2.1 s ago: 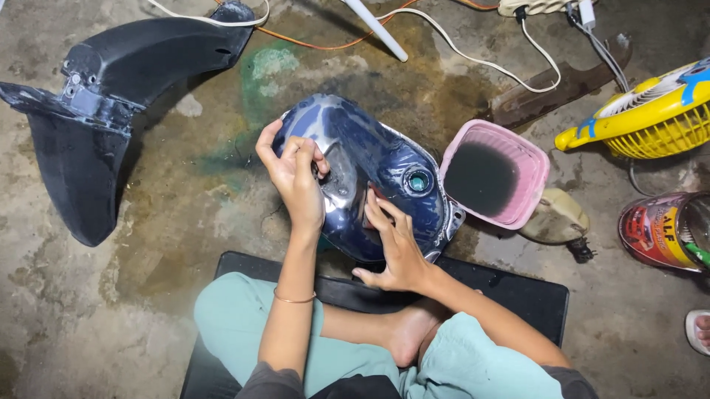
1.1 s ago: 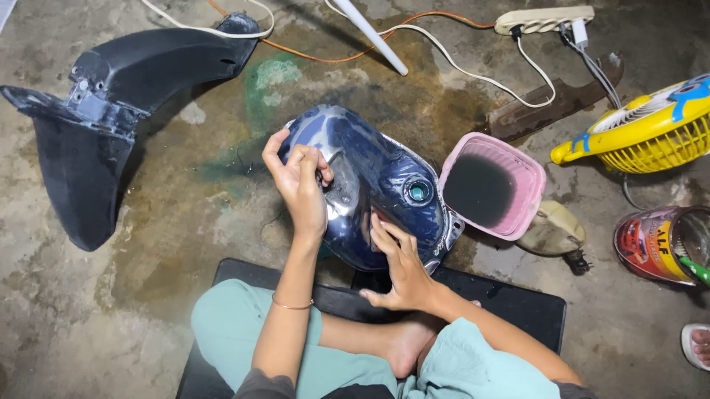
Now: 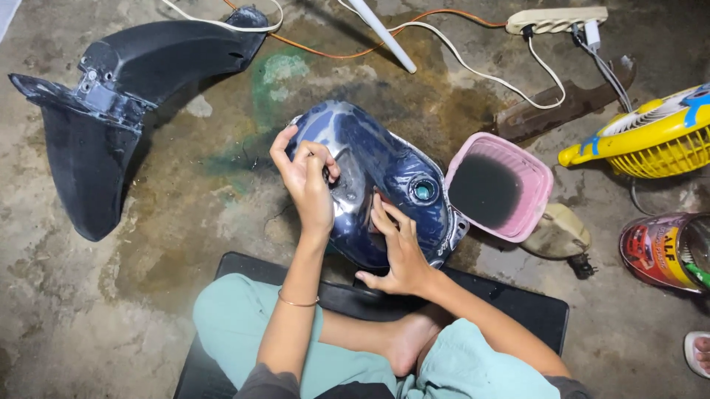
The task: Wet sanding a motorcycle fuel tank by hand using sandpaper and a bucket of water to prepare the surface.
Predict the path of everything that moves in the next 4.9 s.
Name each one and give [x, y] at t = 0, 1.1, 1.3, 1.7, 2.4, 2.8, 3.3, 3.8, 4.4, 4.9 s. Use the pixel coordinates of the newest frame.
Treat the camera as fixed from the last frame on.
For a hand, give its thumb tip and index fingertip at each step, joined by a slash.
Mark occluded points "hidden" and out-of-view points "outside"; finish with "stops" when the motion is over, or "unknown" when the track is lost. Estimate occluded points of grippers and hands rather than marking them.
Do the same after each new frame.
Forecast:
small reddish-brown piece of sandpaper: [374, 212] [376, 212] [386, 242] [477, 176] [422, 196] [375, 220] [375, 212] stops
right hand: [355, 274]/[369, 211] [376, 250]/[372, 213] [393, 268]/[386, 242] [480, 191]/[482, 177] [430, 210]/[416, 191] [368, 276]/[376, 218] [362, 287]/[371, 209] [362, 284]/[371, 204] [362, 290]/[370, 210] [360, 285]/[371, 209]

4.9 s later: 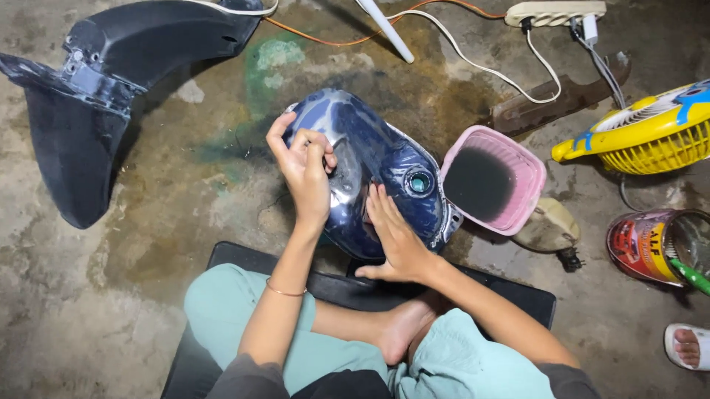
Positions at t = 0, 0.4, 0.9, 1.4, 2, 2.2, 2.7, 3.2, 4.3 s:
small reddish-brown piece of sandpaper: [368, 204] [372, 206] [369, 196] [369, 203] [370, 207] [380, 224] [371, 211] [370, 203] [368, 196]
right hand: [354, 275]/[366, 199] [362, 273]/[369, 203] [355, 264]/[366, 188] [359, 274]/[366, 198] [362, 282]/[367, 206] [376, 291]/[376, 222] [365, 279]/[369, 209] [357, 270]/[367, 198] [352, 264]/[363, 192]

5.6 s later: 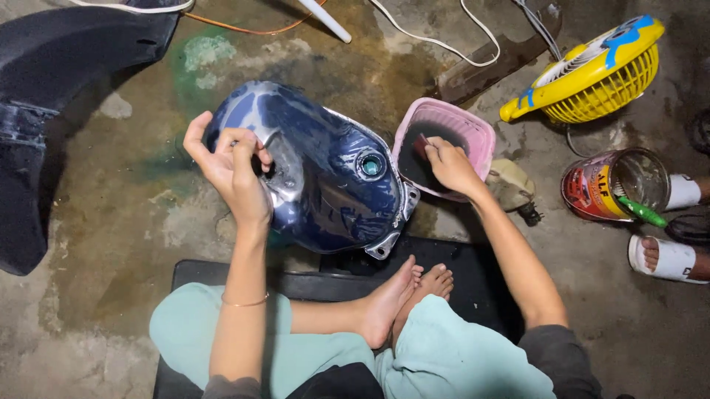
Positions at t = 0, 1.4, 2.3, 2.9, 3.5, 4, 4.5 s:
small reddish-brown piece of sandpaper: [423, 147] [308, 200] [317, 205] [335, 223] [318, 208] [407, 171] [414, 168]
right hand: [425, 146]/[422, 144] [305, 249]/[300, 201] [304, 262]/[311, 205] [331, 279]/[329, 224] [319, 253]/[314, 207] [423, 172]/[419, 169] [418, 160]/[418, 162]

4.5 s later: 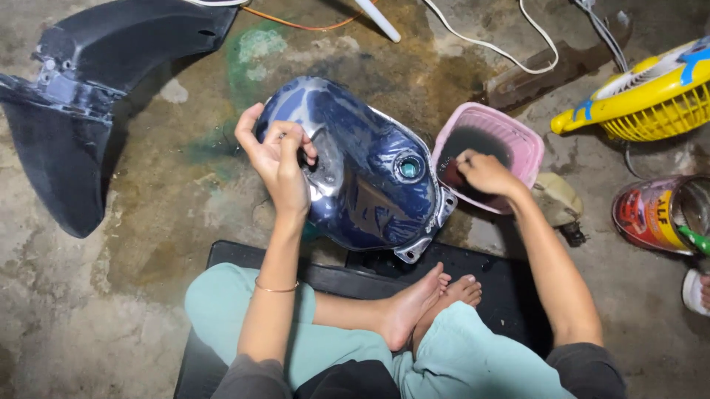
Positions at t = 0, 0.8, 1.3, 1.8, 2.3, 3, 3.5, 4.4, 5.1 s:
small reddish-brown piece of sandpaper: [453, 173] [363, 220] [361, 208] [362, 208] [369, 214] [362, 204] [364, 214] [365, 214] [354, 199]
right hand: [458, 165]/[457, 167] [359, 253]/[360, 222] [352, 271]/[358, 208] [356, 271]/[358, 207] [364, 277]/[364, 213] [356, 271]/[356, 205] [360, 281]/[358, 215] [364, 266]/[361, 213] [354, 238]/[349, 198]

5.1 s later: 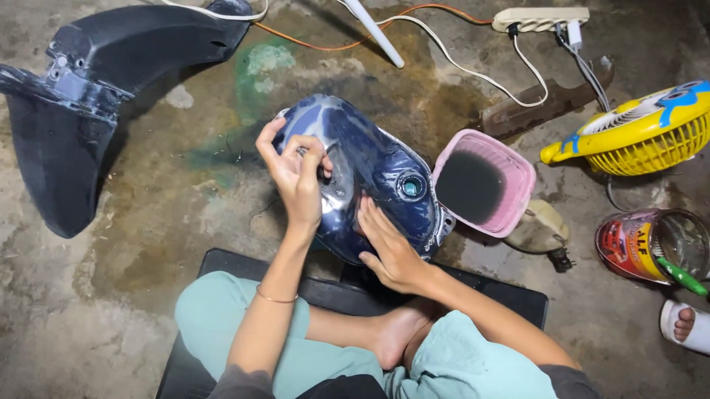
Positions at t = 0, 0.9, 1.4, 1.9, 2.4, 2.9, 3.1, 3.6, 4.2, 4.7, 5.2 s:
small reddish-brown piece of sandpaper: [362, 214] [458, 191] [428, 177] [362, 215] [363, 208] [362, 207] [366, 218] [367, 215] [362, 208] [364, 212] [362, 202]
right hand: [359, 252]/[357, 212] [463, 197]/[457, 192] [437, 190]/[427, 170] [354, 269]/[361, 213] [351, 264]/[359, 207] [347, 264]/[358, 207] [356, 272]/[363, 218] [357, 269]/[363, 214] [351, 269]/[359, 205] [358, 274]/[359, 211] [352, 267]/[357, 198]

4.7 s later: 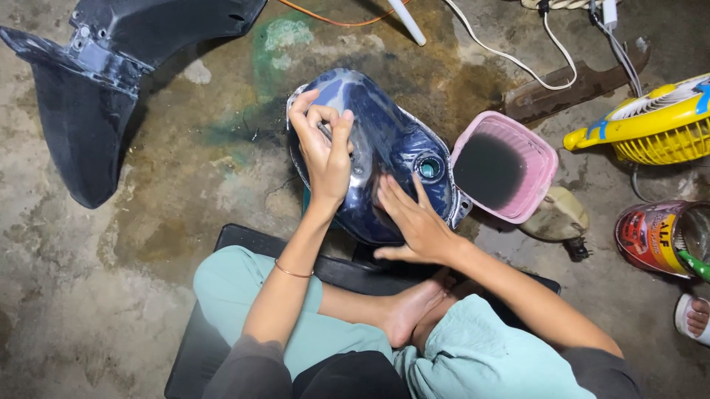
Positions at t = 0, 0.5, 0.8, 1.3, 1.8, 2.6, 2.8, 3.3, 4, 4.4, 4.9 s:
small reddish-brown piece of sandpaper: [380, 193] [379, 182] [390, 207] [383, 202] [380, 193] [382, 198] [381, 190] [380, 194] [380, 187] [384, 196] [390, 207]
right hand: [373, 254]/[376, 191] [367, 247]/[375, 178] [383, 268]/[386, 205] [374, 264]/[379, 199] [370, 255]/[377, 190] [372, 258]/[379, 197] [365, 254]/[377, 187] [370, 259]/[377, 192] [370, 251]/[376, 185] [377, 257]/[381, 195] [384, 265]/[386, 205]

